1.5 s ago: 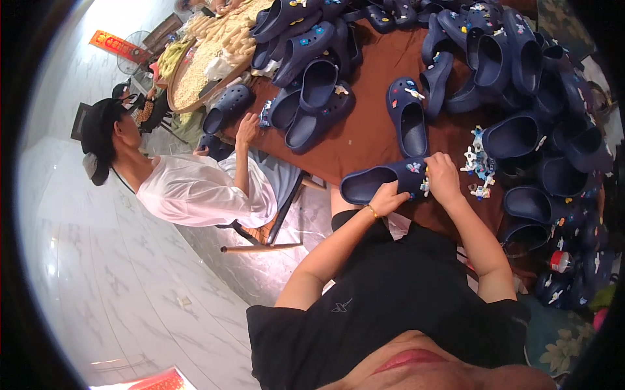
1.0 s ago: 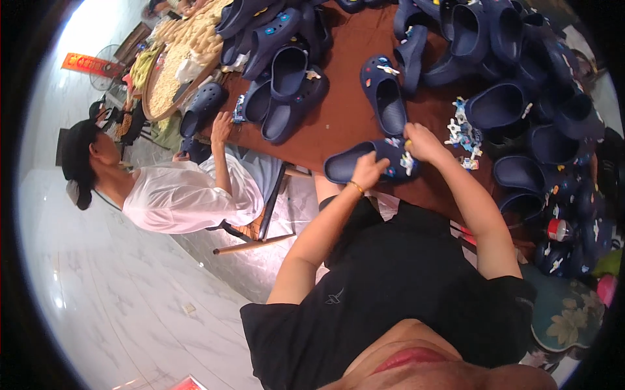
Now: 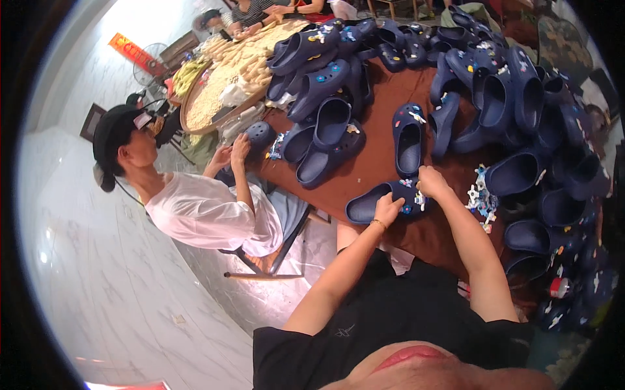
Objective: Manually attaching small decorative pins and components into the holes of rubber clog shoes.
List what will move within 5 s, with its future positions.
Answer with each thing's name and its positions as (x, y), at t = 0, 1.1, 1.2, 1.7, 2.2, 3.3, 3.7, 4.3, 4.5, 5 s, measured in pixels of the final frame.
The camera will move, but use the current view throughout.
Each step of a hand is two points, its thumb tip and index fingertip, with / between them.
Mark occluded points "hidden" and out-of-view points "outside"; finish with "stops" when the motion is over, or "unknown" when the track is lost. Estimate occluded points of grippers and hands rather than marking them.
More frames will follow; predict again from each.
navy clog with yellow heart charm: (385, 202) (380, 198) (379, 196) (380, 193) (384, 196) (390, 197) (407, 184) (392, 194) (395, 186) (391, 193)
yellow heart charm: hidden hidden (413, 183) (409, 176) (423, 178) (465, 185) (465, 185) (451, 179) (446, 177) (425, 185)
white astronaut charm: (420, 200) hidden hidden hidden (419, 193) (421, 202) (461, 203) hidden hidden hidden
left hand: (404, 199)/(400, 200) (406, 192)/(403, 193) (405, 193)/(402, 193) (407, 193)/(403, 192) (405, 195)/(399, 195) (408, 198)/(405, 200) (402, 187)/(400, 188) (406, 195)/(398, 194) (400, 189)/(395, 189) (410, 196)/(405, 196)
right hand: (424, 182)/(422, 175) (416, 187)/(419, 183) (415, 184)/(419, 178) (414, 180)/(412, 174) (424, 178)/(428, 174) (424, 208)/(426, 199) (457, 208)/(465, 202) (463, 185)/(468, 182) (446, 178)/(447, 175) (433, 185)/(436, 174)

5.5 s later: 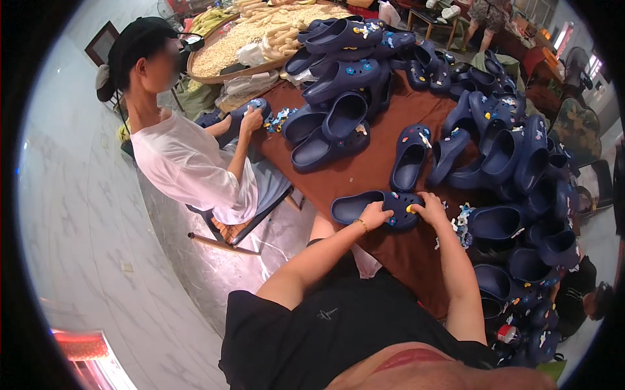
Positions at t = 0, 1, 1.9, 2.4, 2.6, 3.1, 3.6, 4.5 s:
navy clog with yellow heart charm: (377, 210) (389, 194) (421, 110) stops
navy clog with round yellow charm: (347, 114) (347, 114) (350, 116) (336, 129) (365, 160) (378, 205) (385, 219) (388, 218)
yellow heart charm: (410, 209) (399, 165) (425, 118) (436, 96) stops
round yellow charm: hidden hidden hidden (349, 109) (380, 128) (400, 184) (408, 210) (416, 212)
left hand: (394, 212)/(388, 214) (390, 201)/(392, 193) (337, 138)/(320, 128) (310, 158)/(310, 154) (323, 192)/(325, 182) (324, 221)/(329, 209) (388, 231)/(378, 222) (392, 219)/(388, 220)
right hand: (413, 209)/(420, 194) (374, 239)/(386, 227) (398, 205)/(402, 202) (392, 200)/(395, 195) (399, 198)/(405, 192) (420, 193)/(417, 187) (410, 219)/(410, 206) (416, 214)/(419, 212)

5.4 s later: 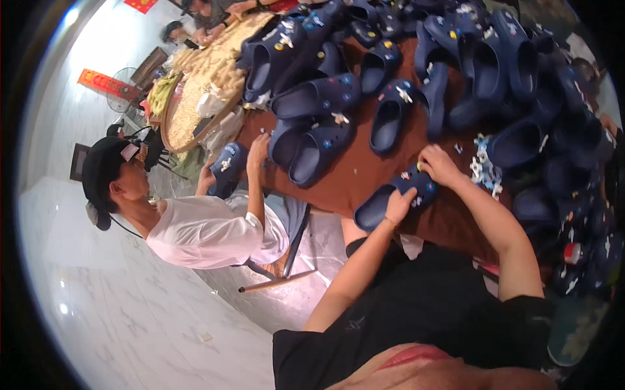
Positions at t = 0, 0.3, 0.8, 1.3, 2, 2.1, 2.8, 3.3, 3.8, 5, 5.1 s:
navy clog with round yellow charm: (395, 197) (393, 191) (396, 195) (394, 190) (396, 160) (403, 146) (430, 67) stops
round yellow charm: (421, 167) (415, 160) (417, 167) (415, 161) (382, 130) (388, 113) hidden hidden hidden hidden hidden
left hand: (414, 190)/(413, 190) (409, 184)/(409, 183) (413, 188)/(412, 186) (409, 186)/(407, 186) (398, 155)/(407, 149) (404, 158)/(408, 147) (438, 203)/(448, 208) (443, 221)/(443, 225) (451, 225)/(446, 234) (414, 209)/(424, 206) (395, 171)/(395, 170)
right hand: (420, 167)/(421, 162) (417, 158)/(415, 151) (418, 172)/(416, 160) (414, 156)/(413, 154) (403, 208)/(416, 183) (406, 191)/(419, 169) (348, 182)/(342, 183) (333, 238)/(328, 233) (334, 257)/(328, 252) (378, 236)/(371, 236) (406, 202)/(400, 202)

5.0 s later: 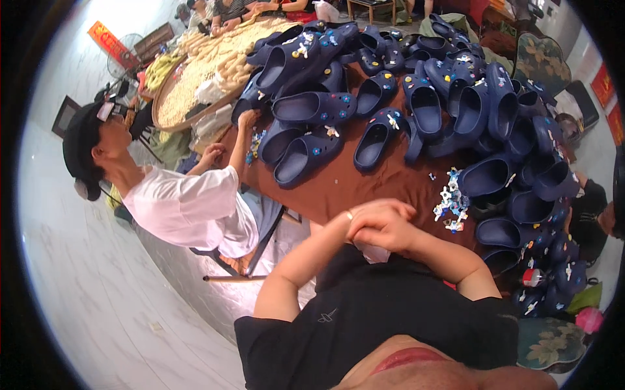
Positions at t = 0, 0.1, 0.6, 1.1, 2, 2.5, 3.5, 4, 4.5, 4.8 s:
navy clog with blue flower charms: (313, 107) (313, 107) (314, 110) (366, 166) (378, 206) stops
blue flower charm: (345, 98) (345, 98) (345, 100) (400, 150) (407, 186) (411, 188) (421, 193) (410, 195) (404, 177) (404, 177)
left hand: (391, 221)/(400, 221) (377, 187)/(377, 187) (324, 123)/(318, 112) (365, 176)/(361, 171) (394, 210)/(383, 212) (395, 209)/(382, 215) (391, 209)/(383, 212) (392, 212)/(383, 217) (392, 211)/(384, 213) (397, 209)/(392, 212)
right hand: (360, 237)/(353, 236) (385, 214)/(379, 213) (416, 236)/(413, 237) (426, 200)/(427, 191) (414, 196)/(417, 192) (406, 191)/(406, 186) (419, 197)/(421, 195) (411, 200)/(417, 193) (433, 196)/(437, 197) (439, 188)/(439, 186)

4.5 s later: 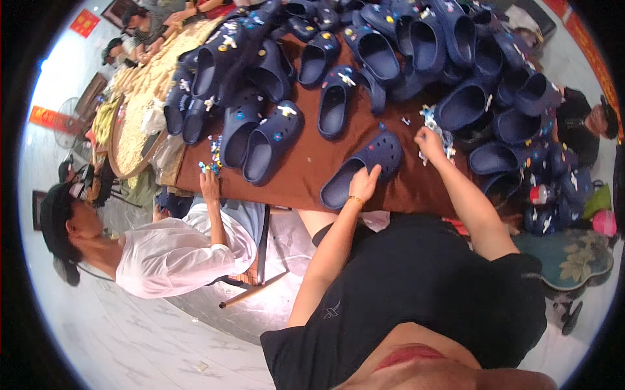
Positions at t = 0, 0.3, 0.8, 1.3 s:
blue flower charm: (382, 127) (382, 127) (385, 134) (388, 141)
right hand: (416, 139)/(420, 138) (418, 128)/(418, 126) (371, 141)/(379, 128) (388, 139)/(387, 137)

